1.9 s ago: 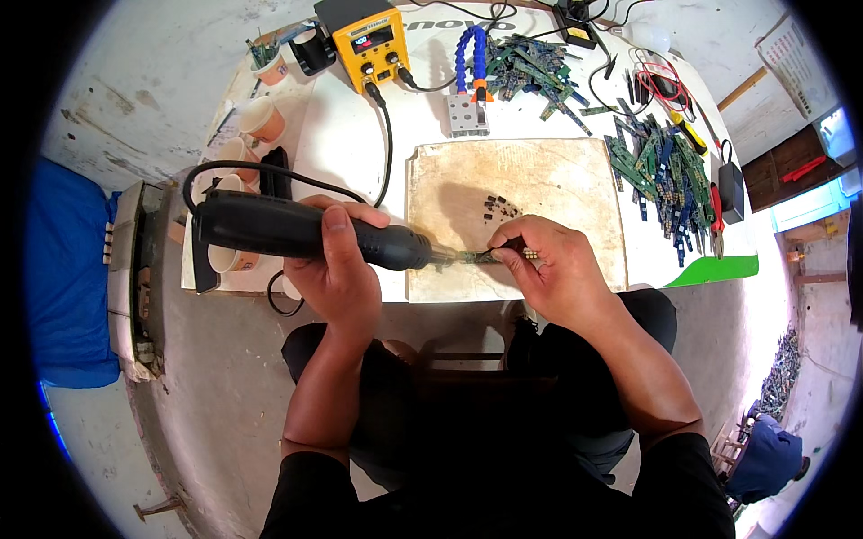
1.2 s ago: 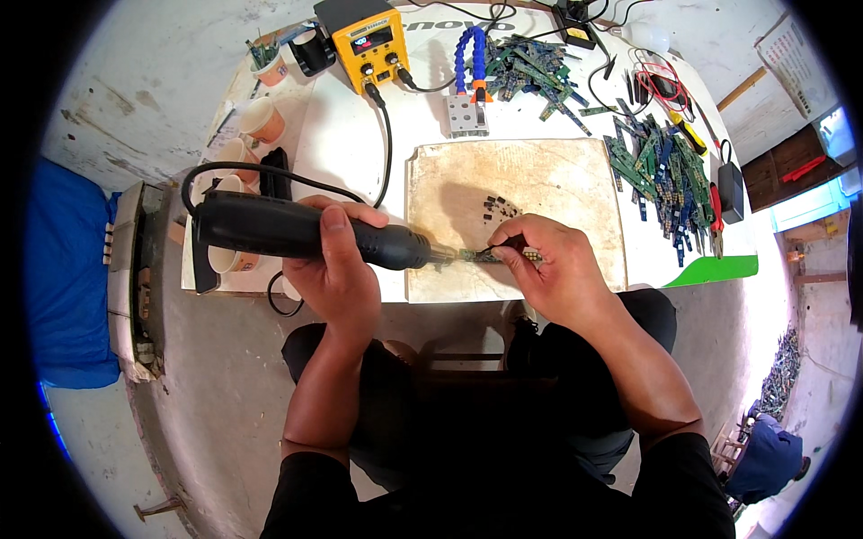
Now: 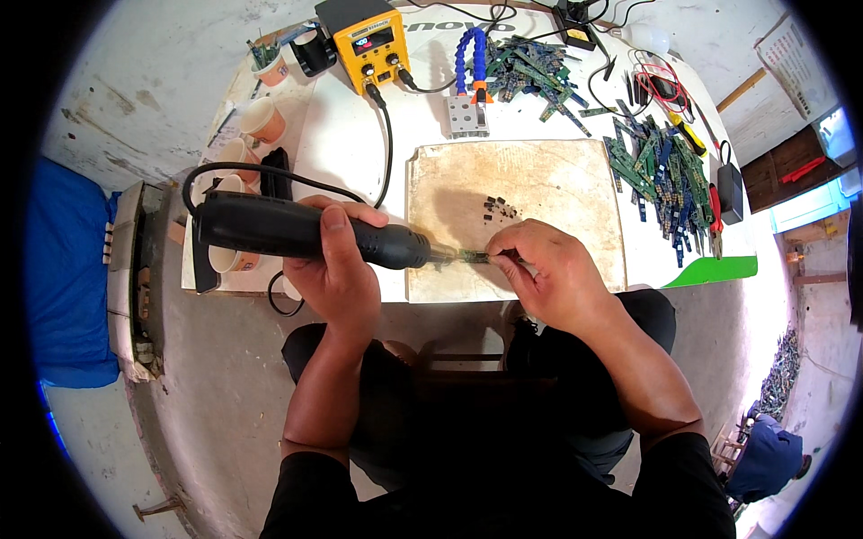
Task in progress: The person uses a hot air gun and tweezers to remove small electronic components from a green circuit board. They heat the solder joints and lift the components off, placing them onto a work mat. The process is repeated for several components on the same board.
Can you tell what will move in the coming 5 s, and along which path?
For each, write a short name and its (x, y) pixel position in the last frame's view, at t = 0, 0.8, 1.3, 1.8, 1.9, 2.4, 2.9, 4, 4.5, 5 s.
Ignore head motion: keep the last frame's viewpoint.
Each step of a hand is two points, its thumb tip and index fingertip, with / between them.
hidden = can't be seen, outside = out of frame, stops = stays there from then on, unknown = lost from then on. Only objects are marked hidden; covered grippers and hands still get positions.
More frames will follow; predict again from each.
black tweezers: (510, 253) (510, 251) (523, 225) (508, 246) (507, 246) (506, 248) (510, 248) (525, 252) stops
right hand: (502, 261)/(500, 252) (508, 256)/(505, 248) (521, 234)/(522, 222) (511, 253)/(512, 244) (511, 253)/(512, 244) (511, 256)/(512, 247) (512, 255)/(512, 247) (530, 260)/(532, 251) stops

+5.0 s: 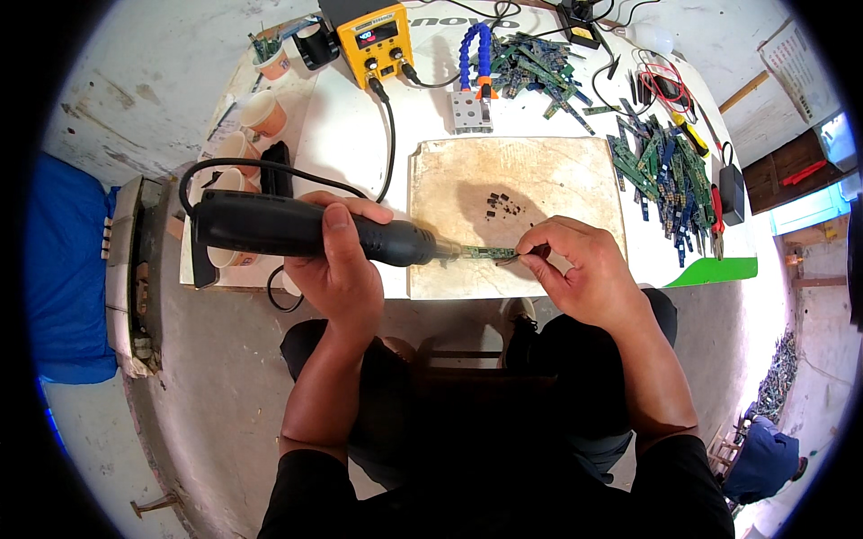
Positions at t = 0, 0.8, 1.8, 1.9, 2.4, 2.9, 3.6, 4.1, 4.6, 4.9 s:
black tweezers: (526, 252) (515, 239) (506, 241) (504, 241) (504, 241) (502, 242) (518, 238) (507, 243) (508, 243) (515, 235)
left hand: (330, 205)/(342, 202) (333, 202)/(347, 203) (339, 202)/(348, 201) (339, 202)/(347, 200) (346, 200)/(366, 205) (340, 202)/(353, 203) (332, 201)/(345, 202) stops
right hand: (533, 262)/(533, 251) (518, 244)/(519, 235) (511, 249)/(512, 237) (511, 248)/(511, 236) (511, 246)/(510, 235) (509, 247)/(508, 237) (520, 245)/(521, 232) (512, 251)/(513, 241) (512, 248)/(513, 239) (517, 241)/(520, 229)

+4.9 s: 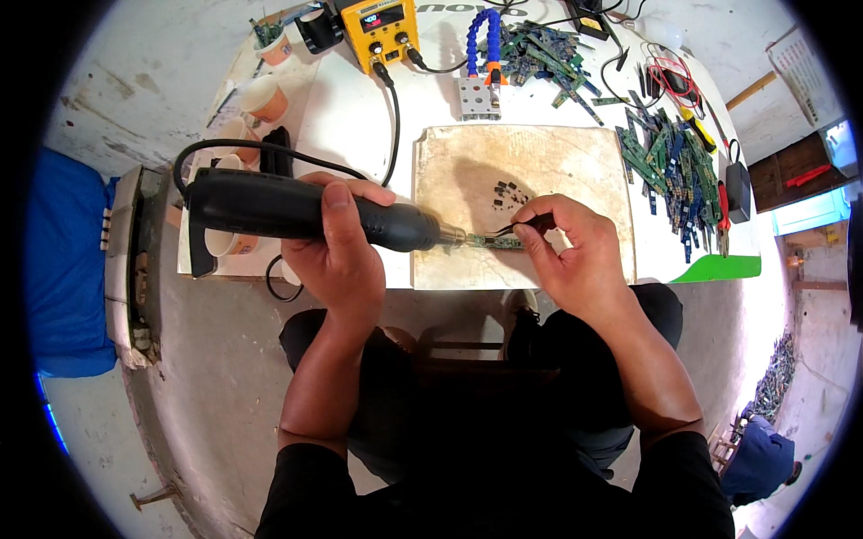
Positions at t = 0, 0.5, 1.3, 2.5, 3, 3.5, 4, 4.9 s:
black hot air gun: (320, 213) (337, 214) (346, 217) (359, 216) (356, 212) stops
left hand: (332, 182)/(346, 187) (356, 186)/(364, 186) (363, 190)/(370, 184) (379, 191)/(383, 183) (384, 188)/(405, 194) (373, 187)/(378, 182) (378, 185)/(392, 190) (378, 185)/(397, 193)

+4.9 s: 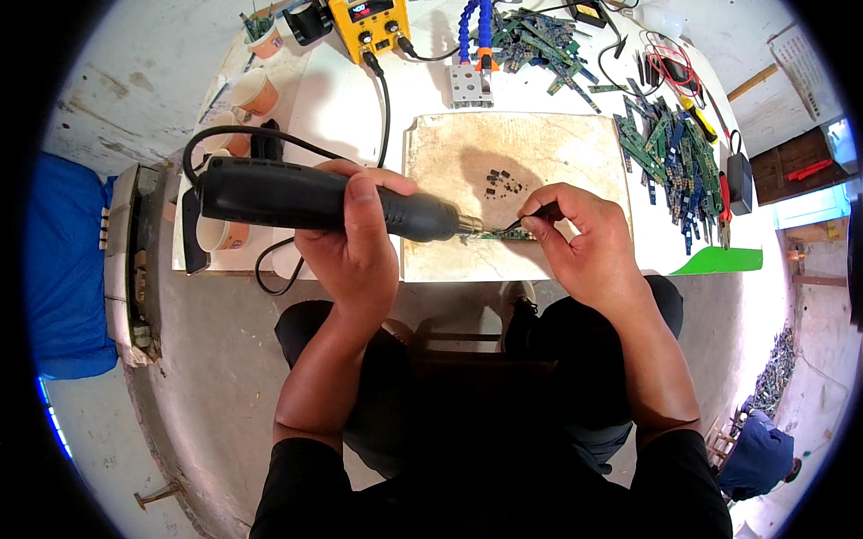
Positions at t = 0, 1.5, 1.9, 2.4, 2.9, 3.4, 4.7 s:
black hot air gun: (334, 202) (319, 203) (328, 206) (321, 202) (316, 203) (317, 200) (353, 199)
black tweezers: (530, 218) (545, 203) (529, 210) (527, 214) (529, 217) (525, 216) (563, 226)
left hand: (362, 175)/(383, 183) (329, 174)/(346, 176) (342, 176)/(354, 179) (333, 172)/(345, 170) (328, 172)/(336, 168) (328, 172)/(341, 170) (371, 166)/(381, 167)
right hand: (534, 226)/(534, 214) (543, 209)/(548, 202) (527, 216)/(530, 208) (526, 220)/(529, 212) (528, 229)/(529, 217) (525, 230)/(528, 216) (561, 236)/(564, 218)

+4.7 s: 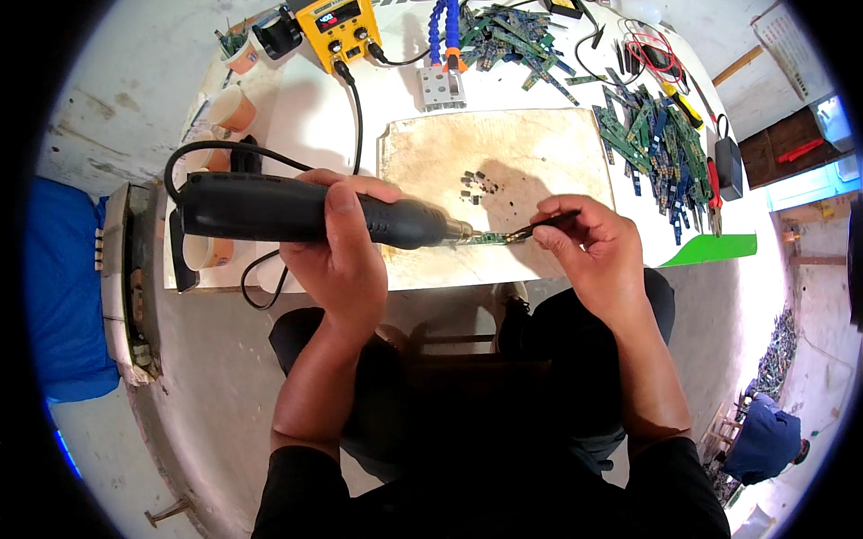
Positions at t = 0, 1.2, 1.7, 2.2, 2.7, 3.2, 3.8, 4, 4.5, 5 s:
left hand: (334, 180)/(348, 180) (348, 190)/(351, 187) (350, 190)/(355, 181) (343, 189)/(353, 180) stops

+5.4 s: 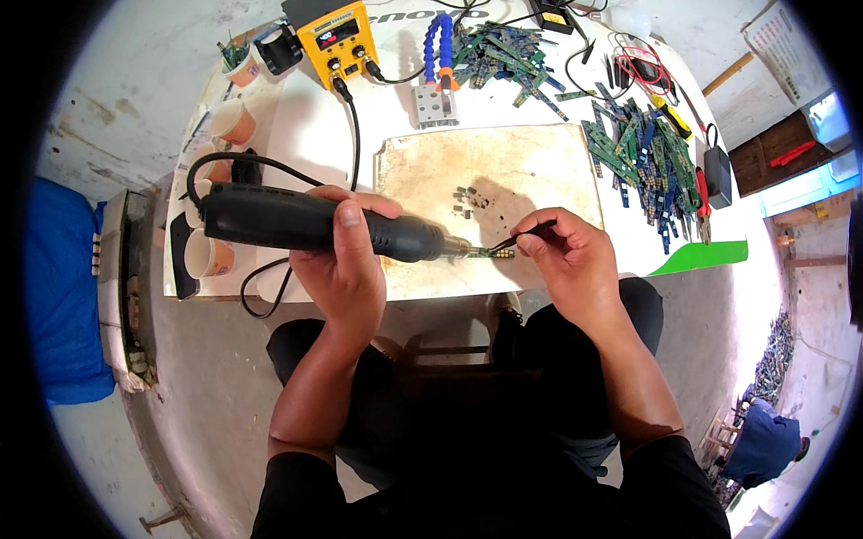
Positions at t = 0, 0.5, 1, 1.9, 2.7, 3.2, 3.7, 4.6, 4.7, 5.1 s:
black hot air gun: (330, 226) (324, 225) (340, 227) (341, 229) (344, 229) (341, 227) (339, 226) (354, 230) stops
black tweezers: (523, 234) (526, 227) (540, 232) (536, 233) (535, 233) (534, 231) (533, 231) (550, 235) stops
left hand: (348, 202)/(356, 197) (338, 199)/(347, 195) (358, 204)/(363, 197) (361, 205)/(364, 196) (364, 204)/(367, 199) (359, 205)/(361, 196) (361, 203)/(364, 199) (366, 206)/(371, 197) stops
right hand: (523, 241)/(522, 234) (525, 233)/(524, 226) (541, 237)/(541, 229) (535, 239)/(535, 232) (535, 239)/(533, 231) (532, 239)/(532, 232) (532, 239)/(532, 231) (550, 240)/(551, 234) stops

